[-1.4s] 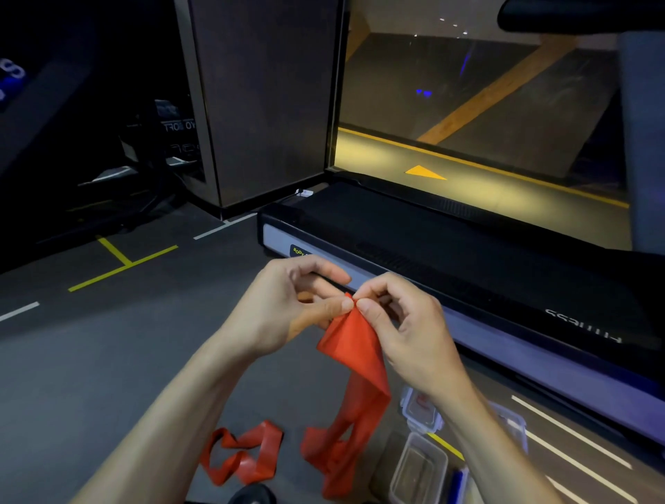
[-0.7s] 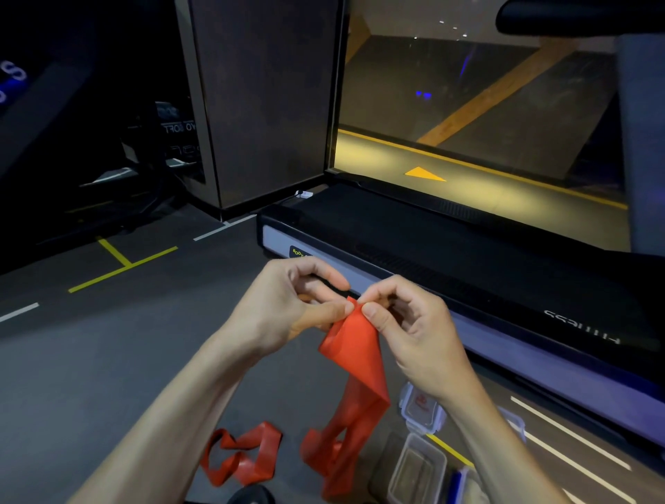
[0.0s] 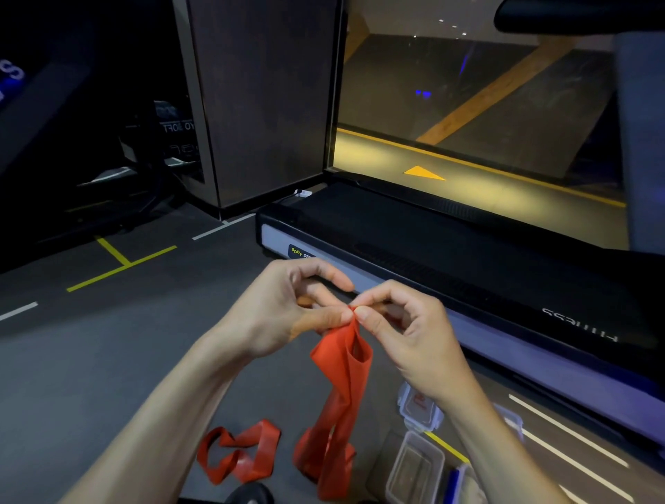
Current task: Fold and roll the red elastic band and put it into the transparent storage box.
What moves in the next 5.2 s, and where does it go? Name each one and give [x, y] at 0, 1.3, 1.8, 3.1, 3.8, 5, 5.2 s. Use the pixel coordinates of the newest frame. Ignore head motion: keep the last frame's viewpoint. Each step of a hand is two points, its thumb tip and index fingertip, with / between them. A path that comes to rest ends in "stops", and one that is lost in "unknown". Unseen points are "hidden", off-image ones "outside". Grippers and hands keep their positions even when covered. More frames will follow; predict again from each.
long red elastic band: [343, 395] [357, 376] [362, 375] [302, 44] [334, 30] [342, 119] [357, 127]
left hand: [351, 316]/[346, 291] [370, 298]/[374, 274] [372, 288]/[366, 261] outside outside [327, 20]/[331, 36] [345, 81]/[346, 103]
right hand: [357, 310]/[355, 311] [391, 255]/[386, 260] [383, 255]/[382, 259] outside outside outside outside

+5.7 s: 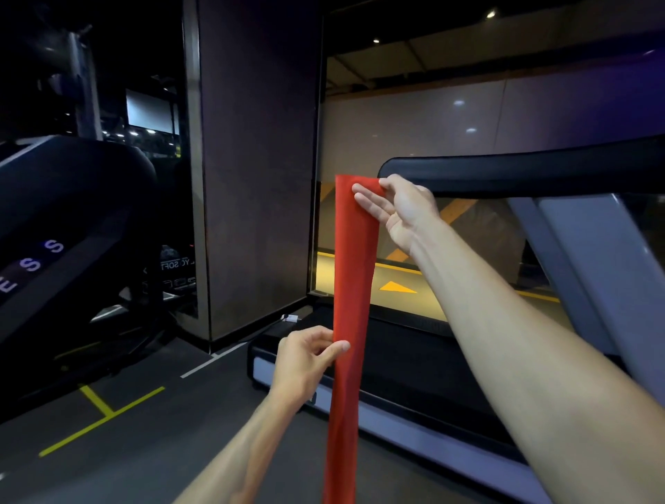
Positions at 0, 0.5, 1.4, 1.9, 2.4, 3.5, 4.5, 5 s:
long red elastic band: [350, 333] [340, 346] [352, 348] [356, 345] [333, 408] [347, 421] [357, 437] [375, 437]
left hand: [350, 345]/[348, 344] [327, 338]/[320, 346] [343, 351]/[336, 356] [343, 350]/[332, 358] [325, 335]/[325, 333] [342, 346]/[340, 331] [351, 355]/[348, 341] [382, 364]/[365, 344]
right hand: [377, 188]/[378, 183] [384, 198]/[383, 195] [381, 201]/[379, 200] [396, 213]/[392, 213] [354, 432]/[355, 436] [366, 364]/[363, 370] [386, 350]/[379, 353] [387, 336]/[389, 346]

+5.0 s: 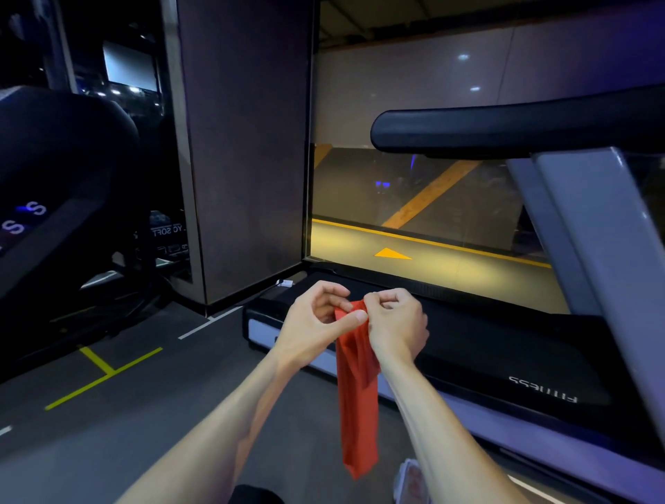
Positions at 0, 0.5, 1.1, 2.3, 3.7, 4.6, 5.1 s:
long red elastic band: [357, 385] [343, 384] [367, 355] [367, 356] [359, 342] [355, 340] [357, 336]
left hand: [365, 315]/[350, 297] [331, 298]/[339, 282] [339, 326]/[335, 302] [352, 342]/[352, 348] [348, 353]/[349, 360] [333, 357]/[341, 373] [324, 347]/[330, 359]
right hand: [372, 291]/[375, 300] [375, 296]/[371, 302] [388, 271]/[384, 273] [389, 265]/[385, 270] [395, 239]/[390, 242] [393, 234]/[386, 238] [393, 251]/[388, 258]

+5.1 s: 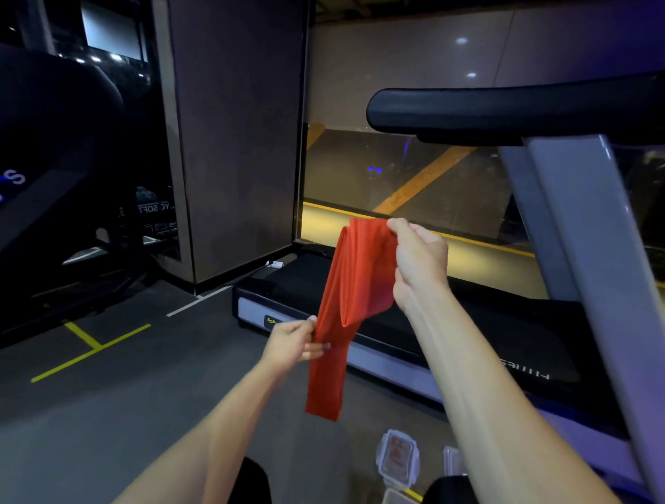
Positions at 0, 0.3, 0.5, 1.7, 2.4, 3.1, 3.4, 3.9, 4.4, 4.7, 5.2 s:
long red elastic band: [348, 307] [351, 353] [333, 364] [339, 345] [341, 333] [347, 311] [344, 315] [341, 314] [340, 308] [330, 310] [334, 316]
left hand: [315, 318]/[320, 330] [299, 324]/[299, 321] [303, 309]/[304, 297] [349, 316]/[334, 281] [334, 301]/[329, 273] [311, 343]/[325, 326] [334, 347]/[333, 334] [327, 340]/[330, 336] [288, 355]/[292, 339] [318, 365]/[318, 364] [319, 379]/[319, 378]
right hand: [386, 223]/[382, 230] [367, 301]/[363, 305] [351, 330]/[346, 334] [369, 297]/[366, 295] [368, 290]/[365, 292] [368, 265]/[364, 266] [365, 268]/[362, 268] [361, 269]/[359, 269] [358, 262]/[356, 262] [347, 260]/[343, 262] [353, 264]/[350, 265]

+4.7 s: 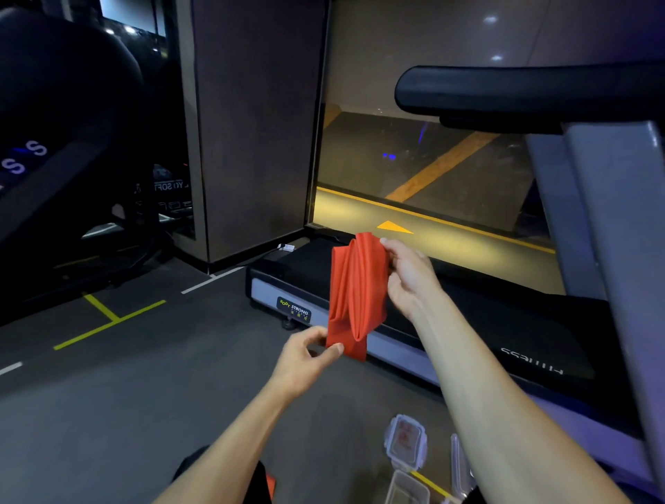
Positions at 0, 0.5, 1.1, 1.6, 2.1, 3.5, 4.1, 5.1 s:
long red elastic band: [357, 293] [360, 299] [350, 297] [343, 320] [335, 375] [322, 442] stops
left hand: [343, 347]/[342, 345] [342, 361]/[341, 360] [335, 349]/[327, 317] [332, 349]/[320, 358] [311, 390]/[318, 382] [317, 432]/[317, 420] [315, 432]/[311, 437] [316, 415]/[314, 419]
right hand: [377, 243]/[373, 244] [383, 247]/[379, 248] [371, 250]/[365, 251] [357, 286]/[354, 286] [346, 349]/[345, 350] [333, 431]/[334, 433] stops

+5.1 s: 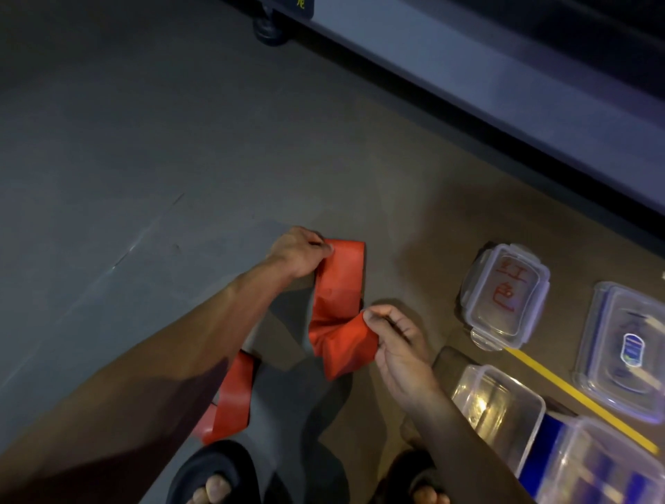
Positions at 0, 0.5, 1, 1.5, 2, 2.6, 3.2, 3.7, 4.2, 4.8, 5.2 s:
long red elastic band: [340, 310] [340, 312] [342, 312] [343, 312] [348, 308] [348, 280] [349, 281] [344, 278] [342, 295] [327, 452] hidden
left hand: [331, 246]/[328, 252] [335, 244]/[327, 241] [328, 265]/[325, 244] [331, 269]/[333, 257] [339, 297]/[338, 301] [340, 288]/[329, 283] [334, 285]/[324, 282] [337, 285]/[309, 254] [328, 318]/[335, 279] [269, 390]/[249, 370] unknown
right hand: [366, 313]/[367, 313] [368, 316]/[367, 315] [369, 314]/[370, 314] [369, 311]/[372, 313] [378, 302]/[379, 302] [371, 246]/[367, 248] [377, 248]/[373, 253] [367, 254]/[365, 257] [369, 286]/[368, 292] [423, 340]/[423, 373] unknown

